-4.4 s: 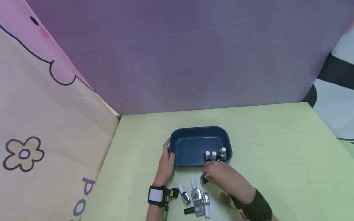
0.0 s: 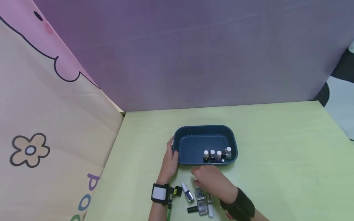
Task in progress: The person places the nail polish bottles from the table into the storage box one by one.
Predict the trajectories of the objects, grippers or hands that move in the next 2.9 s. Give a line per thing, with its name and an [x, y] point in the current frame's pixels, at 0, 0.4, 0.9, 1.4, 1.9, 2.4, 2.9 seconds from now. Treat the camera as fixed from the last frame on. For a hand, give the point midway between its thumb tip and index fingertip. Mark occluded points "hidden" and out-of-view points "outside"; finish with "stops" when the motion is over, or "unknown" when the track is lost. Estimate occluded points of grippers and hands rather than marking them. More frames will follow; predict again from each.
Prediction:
clear glitter nail polish bottle with white cap: [199, 192] [199, 193] [199, 194] [199, 193] [200, 187] [200, 175] [203, 167]
right hand: [195, 180] [194, 183] [194, 183] [195, 182] [195, 182] [200, 177] [205, 168]

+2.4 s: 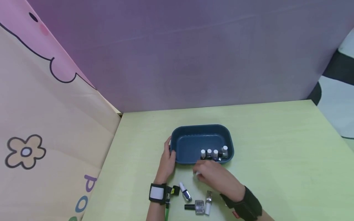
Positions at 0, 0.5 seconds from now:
clear glitter nail polish bottle with white cap: [197, 174] [200, 166]
right hand: [197, 176] [202, 166]

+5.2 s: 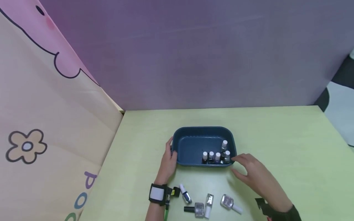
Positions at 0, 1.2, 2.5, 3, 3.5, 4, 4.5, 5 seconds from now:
pinkish glitter nail polish bottle with white cap: [229, 203] [229, 202] [227, 187] [226, 173] [225, 160] [225, 150] [221, 144] [220, 146]
right hand: [233, 165] [227, 201] [231, 189] [230, 175] [230, 161] [230, 152] [223, 146] [220, 147]

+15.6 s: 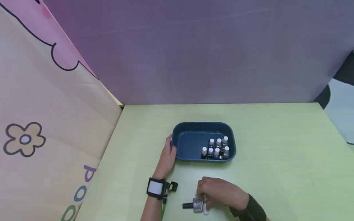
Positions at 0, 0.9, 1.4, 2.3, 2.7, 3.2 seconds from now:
silver nail polish bottle with white cap: [205, 203] [206, 200] [205, 191] [206, 164] [211, 151] [209, 142]
right hand: [205, 206] [208, 203] [208, 194] [203, 167] [209, 152] [207, 143]

